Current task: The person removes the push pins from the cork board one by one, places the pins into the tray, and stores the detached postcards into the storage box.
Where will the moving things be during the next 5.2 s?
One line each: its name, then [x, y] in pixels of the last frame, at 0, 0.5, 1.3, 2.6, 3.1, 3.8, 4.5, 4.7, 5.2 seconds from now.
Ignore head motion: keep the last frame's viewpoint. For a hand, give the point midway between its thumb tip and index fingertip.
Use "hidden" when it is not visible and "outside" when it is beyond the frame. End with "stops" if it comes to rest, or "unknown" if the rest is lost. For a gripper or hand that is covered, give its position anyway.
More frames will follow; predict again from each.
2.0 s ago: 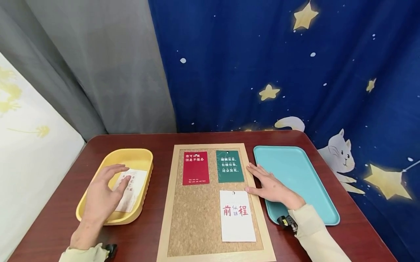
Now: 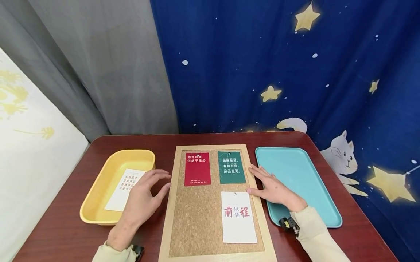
left hand: [166, 183] [183, 191] [196, 197] [225, 222] [225, 225] stops

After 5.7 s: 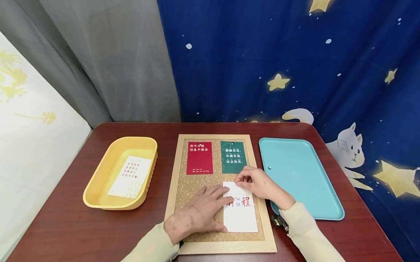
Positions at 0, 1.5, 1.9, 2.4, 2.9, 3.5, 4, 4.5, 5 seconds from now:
small metal push pin: [236, 183] [236, 182] [236, 183] [236, 183] [237, 183] [237, 183] [237, 183] [239, 178] [246, 172]
right hand: [233, 184] [233, 183] [233, 183] [233, 183] [234, 184] [234, 184] [234, 183] [236, 179] [243, 173]

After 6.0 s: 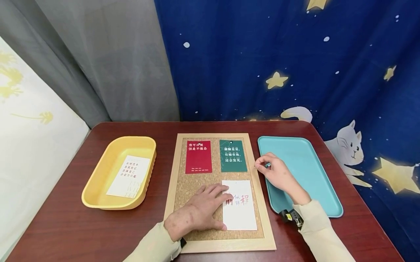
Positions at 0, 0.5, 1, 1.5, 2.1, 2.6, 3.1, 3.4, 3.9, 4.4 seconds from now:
small metal push pin: [255, 164] [261, 163] [266, 163] [269, 165] [271, 167] [273, 167] [272, 169] [272, 170] hidden hidden
right hand: [253, 167] [258, 163] [263, 164] [266, 165] [270, 167] [271, 169] [271, 168] [270, 168] [264, 166] [250, 167]

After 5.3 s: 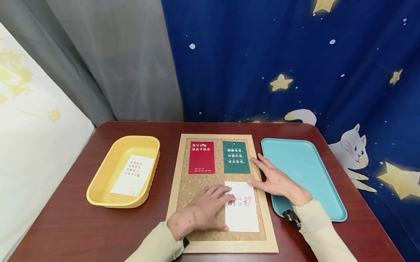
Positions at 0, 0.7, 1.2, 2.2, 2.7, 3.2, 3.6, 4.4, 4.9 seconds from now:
white postcard with large red characters: [241, 206] [241, 206] [241, 206] [241, 206] [241, 206] [241, 206] [241, 206] [242, 204] [241, 197]

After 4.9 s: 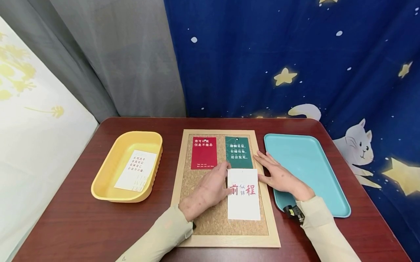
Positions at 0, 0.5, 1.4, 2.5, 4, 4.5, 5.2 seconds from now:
white postcard with large red characters: [243, 194] [242, 187] [235, 180] [225, 176] [204, 164] [199, 160] [187, 157]
left hand: [229, 180] [229, 172] [225, 165] [216, 162] [192, 151] [186, 147] [173, 144]

